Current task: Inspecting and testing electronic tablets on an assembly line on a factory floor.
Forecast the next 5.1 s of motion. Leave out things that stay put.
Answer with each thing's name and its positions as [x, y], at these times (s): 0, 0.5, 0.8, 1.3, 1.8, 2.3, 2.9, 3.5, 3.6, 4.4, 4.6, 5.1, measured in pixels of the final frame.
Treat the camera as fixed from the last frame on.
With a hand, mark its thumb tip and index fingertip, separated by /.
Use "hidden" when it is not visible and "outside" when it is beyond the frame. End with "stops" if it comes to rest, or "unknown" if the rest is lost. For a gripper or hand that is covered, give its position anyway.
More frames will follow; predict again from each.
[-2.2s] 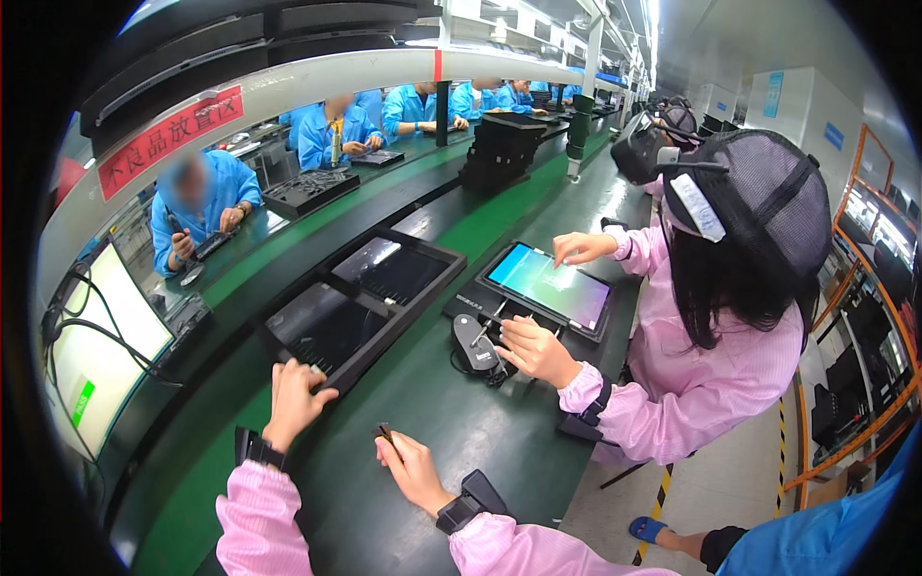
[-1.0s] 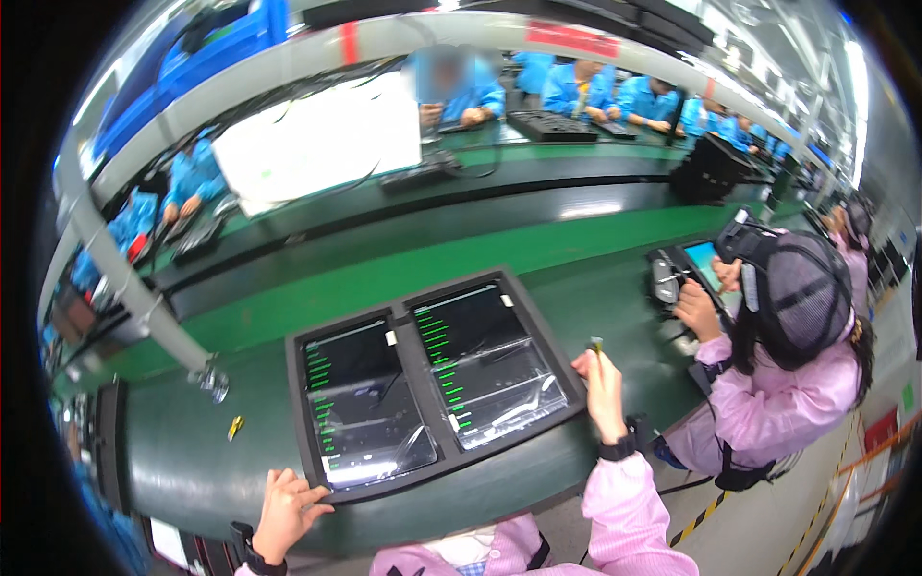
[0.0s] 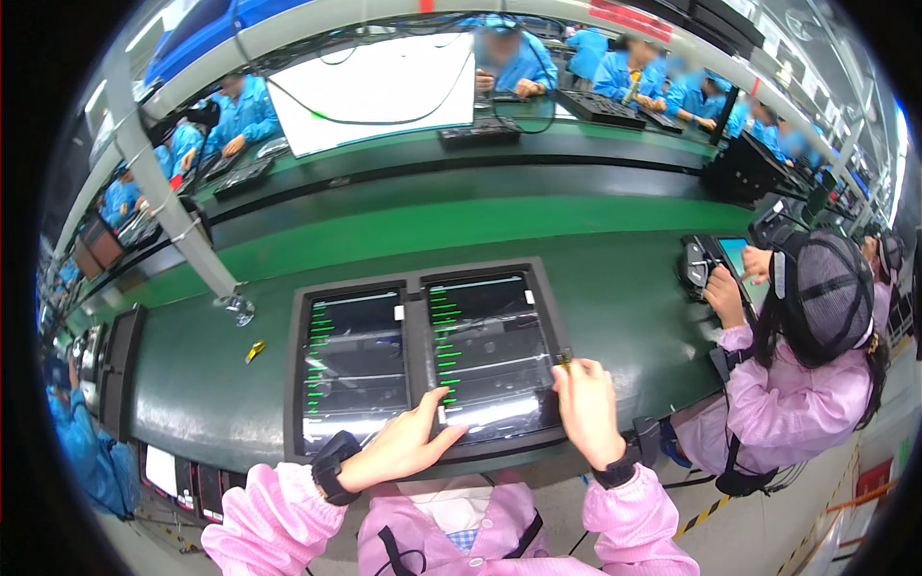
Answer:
black tablet with protective film: [356, 372] [356, 372] [356, 372] [363, 364] [359, 369] [341, 341] [348, 329] [356, 382] [356, 380] [360, 394] stops
black tablet with protective film: [491, 357] [487, 361] [488, 363] [498, 381] stops
yellow USB test dongle: [565, 361] [554, 357] [566, 354] [610, 397] [603, 399] [592, 408] [589, 417] [603, 408] [610, 405] [405, 524] [402, 517] [447, 479]
left hand: [466, 430]/[442, 392] [438, 405]/[428, 381] [405, 387]/[415, 383] [382, 386]/[386, 370] [414, 400]/[401, 384] [384, 395]/[385, 385] [391, 389]/[380, 381] [412, 432]/[400, 419] [419, 428]/[407, 417] [393, 524]/[393, 515] [393, 519]/[391, 511] [395, 508]/[390, 507]
right hand: [556, 373]/[565, 376] [552, 364]/[546, 368] [563, 368]/[550, 368] [609, 401]/[587, 411] [601, 404]/[581, 416] [589, 411]/[572, 421] [586, 419]/[570, 428] [598, 408]/[578, 412] [604, 406]/[582, 409] [400, 533]/[395, 528] [403, 523]/[395, 519] [443, 486]/[421, 487]

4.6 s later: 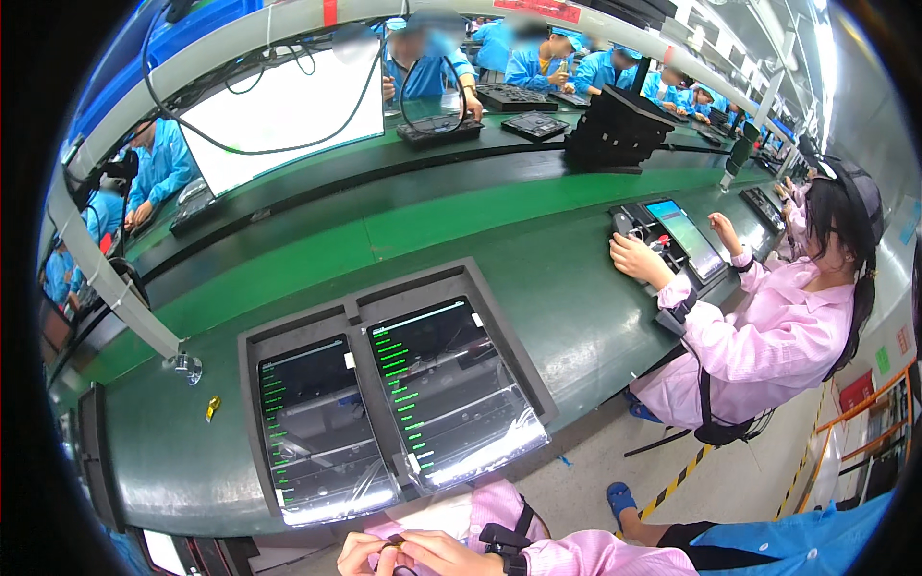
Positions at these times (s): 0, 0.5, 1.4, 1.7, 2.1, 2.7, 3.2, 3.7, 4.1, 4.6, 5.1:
yellow USB test dongle: [389, 543] [406, 552] [412, 535] [413, 535] [410, 535] [404, 523] [400, 511] [399, 511] [394, 508] stops
yellow USB test dongle: [399, 543] [430, 495] [424, 493] [425, 494] [422, 495] [422, 495] [423, 496] [424, 497] [423, 493] [437, 496] [521, 487]
left hand: [391, 548]/[387, 541] [389, 537]/[384, 536] [406, 523]/[400, 523] [404, 522]/[398, 524] [401, 521]/[395, 523] [383, 548]/[365, 533] [398, 521]/[389, 499] [390, 523]/[386, 502] [389, 520]/[383, 496] [303, 516]/[284, 487] [295, 529]/[292, 504]
right hand: [402, 549]/[393, 547] [428, 503]/[408, 509] [419, 503]/[413, 511] [418, 505]/[411, 510] [414, 505]/[408, 506] [413, 504]/[411, 506] [416, 506]/[415, 503] [417, 505]/[415, 505] [415, 503]/[414, 504] [432, 504]/[423, 509] [516, 494]/[501, 510]

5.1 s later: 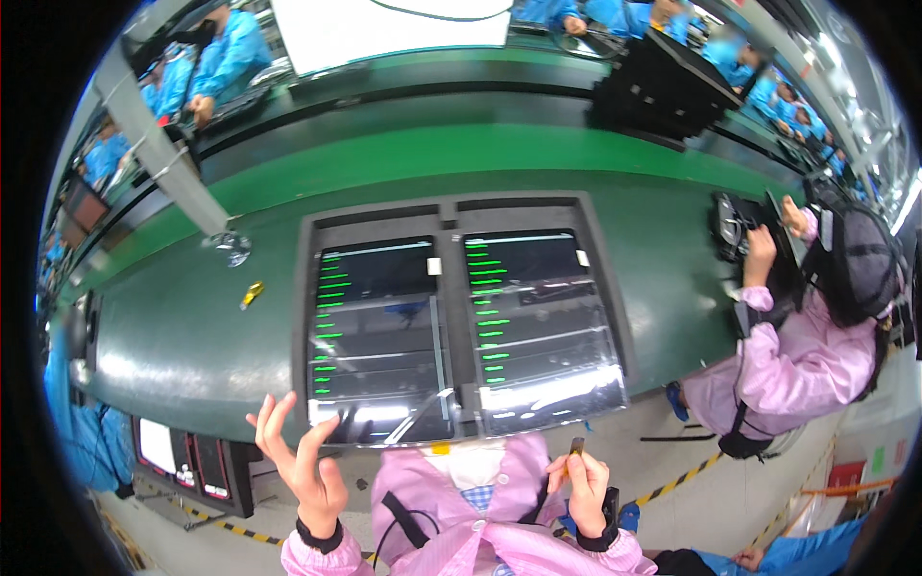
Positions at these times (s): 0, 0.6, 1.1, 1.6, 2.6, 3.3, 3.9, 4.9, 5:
yellow USB test dongle: [576, 448] [602, 426] [592, 422] [596, 416] [586, 412] [589, 407] hidden hidden hidden
left hand: [330, 455]/[329, 421] [428, 475]/[420, 443] [451, 481]/[438, 452] [554, 468]/[561, 438] [598, 424]/[595, 400] [595, 417]/[599, 398] [595, 413]/[598, 397] [325, 477]/[315, 445] [307, 457]/[307, 426]
right hand: [571, 455]/[548, 468] [609, 429]/[594, 452] [599, 427]/[586, 450] [601, 417]/[587, 441] [608, 399]/[606, 400] [610, 398]/[609, 399] [611, 396]/[610, 398] [541, 407]/[528, 391] [574, 391]/[557, 375]

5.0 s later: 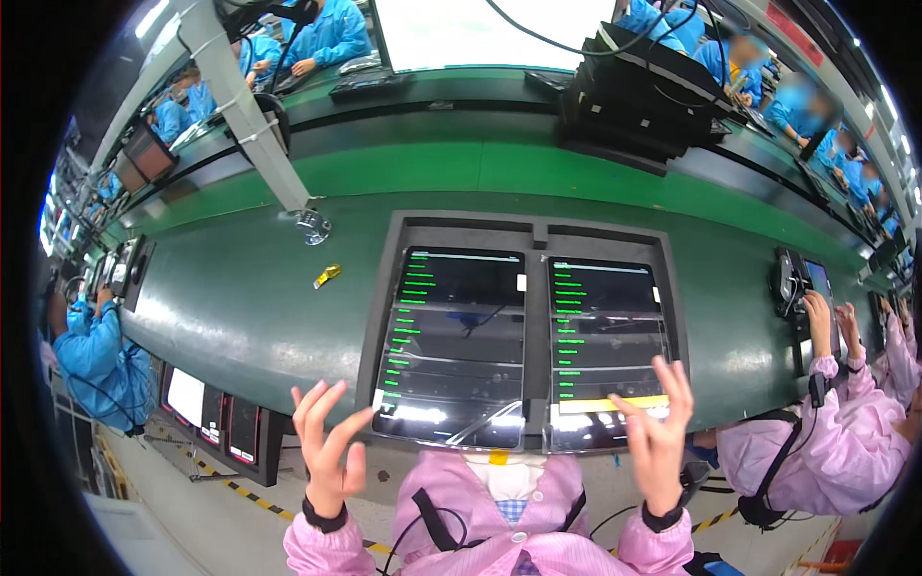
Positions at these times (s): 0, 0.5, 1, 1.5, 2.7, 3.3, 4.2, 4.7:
left hand: [359, 444]/[365, 414] [338, 257]/[351, 249] [360, 244]/[375, 236] [399, 251]/[413, 240] [407, 433]/[425, 421] [478, 464]/[489, 440] [430, 355]/[442, 337] [445, 355]/[456, 338]
right hand: [631, 420]/[618, 402] [661, 274]/[660, 262] [642, 271]/[638, 255] [648, 267]/[625, 260] [686, 399]/[679, 372] [666, 421]/[674, 386] [669, 384]/[658, 364] [627, 356]/[613, 341]

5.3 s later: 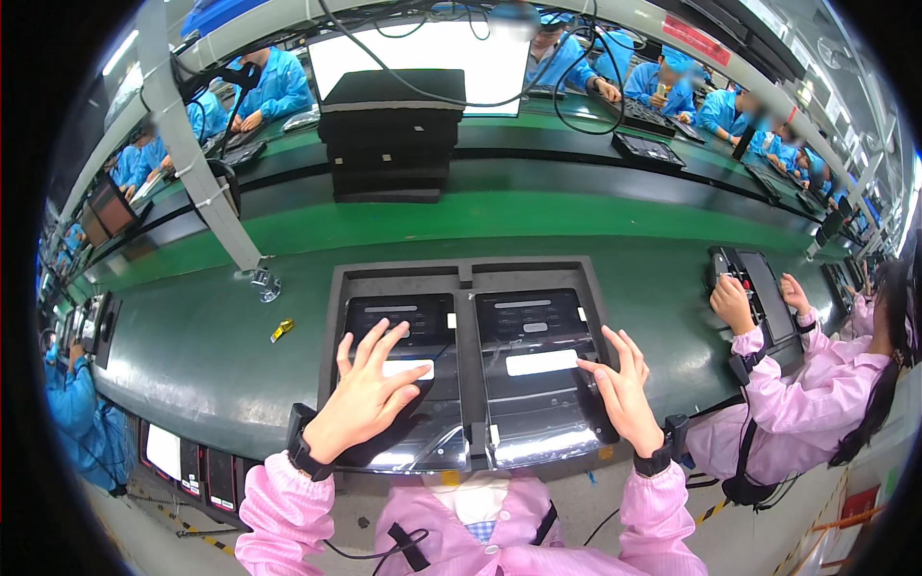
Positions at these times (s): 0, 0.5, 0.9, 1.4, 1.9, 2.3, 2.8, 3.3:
black foam tray: [470, 363] [470, 363] [470, 363] [470, 363] [470, 363] [470, 363] [470, 363] [475, 332]
black tablet with protective film: [399, 380] [399, 380] [399, 380] [399, 380] [399, 380] [399, 380] [405, 381] [408, 347]
black tablet with protective film: [543, 376] [543, 376] [543, 376] [543, 376] [543, 376] [543, 376] [548, 378] [541, 338]
yellow USB test dongle: [451, 478] [451, 478] [451, 478] [451, 478] [451, 478] [441, 483] [578, 454] [582, 356]
yellow USB test dongle: [605, 452] [605, 452] [602, 452] [601, 481] [474, 483] [449, 479] [583, 453] [587, 354]
left hand: [414, 390]/[426, 373] [478, 501]/[483, 446] [538, 497]/[539, 445] [543, 497]/[538, 442] [432, 461]/[437, 423] [431, 465]/[434, 422] [377, 466]/[360, 407] [383, 438]/[362, 373]
right hand: [599, 374]/[584, 365] [659, 411]/[650, 417] [614, 445]/[593, 460] [608, 488]/[594, 497] [485, 499]/[473, 496] [450, 475]/[434, 482] [569, 464]/[564, 468] [578, 369]/[583, 372]

